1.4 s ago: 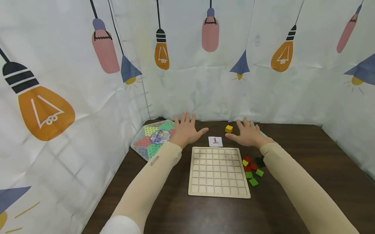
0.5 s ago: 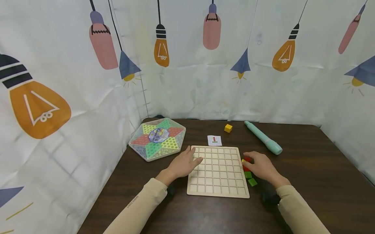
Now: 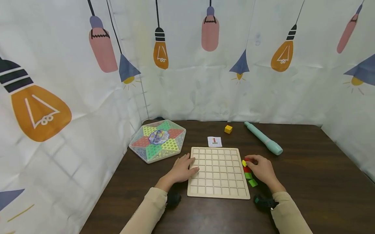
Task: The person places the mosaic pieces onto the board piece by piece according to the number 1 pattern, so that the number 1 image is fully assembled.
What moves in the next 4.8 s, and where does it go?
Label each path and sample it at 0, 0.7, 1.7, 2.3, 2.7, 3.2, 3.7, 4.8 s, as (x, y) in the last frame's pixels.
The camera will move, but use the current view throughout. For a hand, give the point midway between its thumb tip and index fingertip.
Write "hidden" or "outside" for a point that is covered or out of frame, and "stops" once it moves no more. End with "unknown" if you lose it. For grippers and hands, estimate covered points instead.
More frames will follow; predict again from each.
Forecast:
yellow square mosaic tile: (244, 163) (244, 163) (248, 161) (245, 158) (237, 156) (225, 155) (212, 153) (209, 156)
right hand: (242, 161) (240, 163) (246, 164) (244, 160) (234, 158) (221, 157) (208, 155) (205, 158)

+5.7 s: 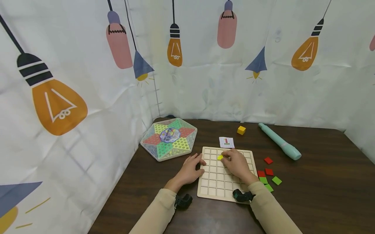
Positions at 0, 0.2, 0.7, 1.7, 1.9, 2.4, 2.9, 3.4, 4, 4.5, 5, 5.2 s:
red square mosaic tile: (268, 161) (268, 161) (268, 161) (268, 161) (268, 161) (268, 161) (268, 161) (267, 159) (264, 156) (262, 166) stops
right hand: (216, 159) (216, 158) (228, 151) (257, 152) (263, 156) (268, 161) (263, 162) (264, 162) (261, 160) (253, 158) (259, 163) (258, 166)

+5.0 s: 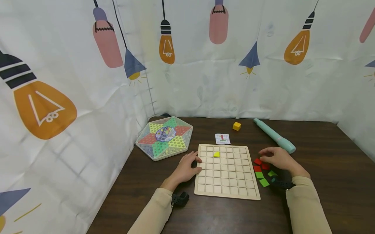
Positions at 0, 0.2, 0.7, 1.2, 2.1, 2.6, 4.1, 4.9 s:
red square mosaic tile: (258, 161) (258, 161) (257, 157) (257, 156) (251, 152) (239, 153) (225, 154) (224, 155)
right hand: (255, 158) (254, 161) (253, 160) (254, 159) (247, 153) (234, 155) (220, 155) (219, 157)

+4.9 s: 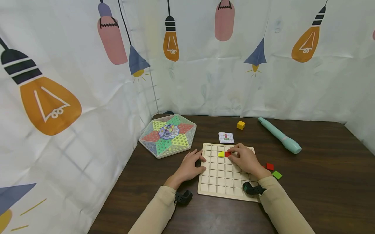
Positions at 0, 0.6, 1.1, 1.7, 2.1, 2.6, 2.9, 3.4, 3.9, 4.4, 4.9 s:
red square mosaic tile: (270, 167) (270, 167) (270, 167) (270, 167) (270, 167) (270, 167) (270, 167) (270, 166) (270, 165) (268, 163) (260, 157)
right hand: (223, 156) (223, 156) (222, 156) (237, 150) (254, 149) (263, 158) (265, 161) (267, 168) (266, 168) (265, 166) (257, 160)

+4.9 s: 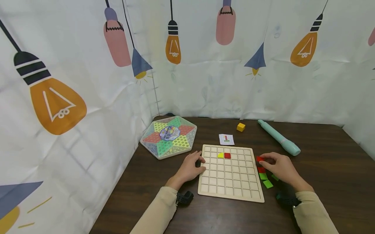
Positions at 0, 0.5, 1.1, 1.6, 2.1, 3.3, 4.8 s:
red square mosaic tile: (260, 159) (247, 160) (240, 158) (231, 160) (229, 162) stops
right hand: (257, 161) (243, 162) (235, 161) (225, 162) (223, 164) (224, 163) (258, 170)

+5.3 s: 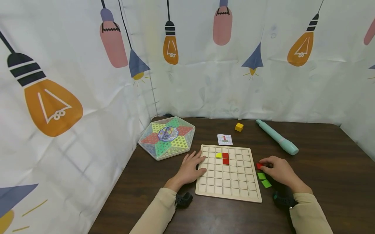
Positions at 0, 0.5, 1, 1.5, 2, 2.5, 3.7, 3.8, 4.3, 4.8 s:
red square mosaic tile: (260, 166) (260, 164) (260, 163) (259, 161) (245, 162) (241, 162) (228, 167) stops
right hand: (256, 168) (258, 168) (258, 167) (256, 164) (242, 165) (237, 165) (223, 169) stops

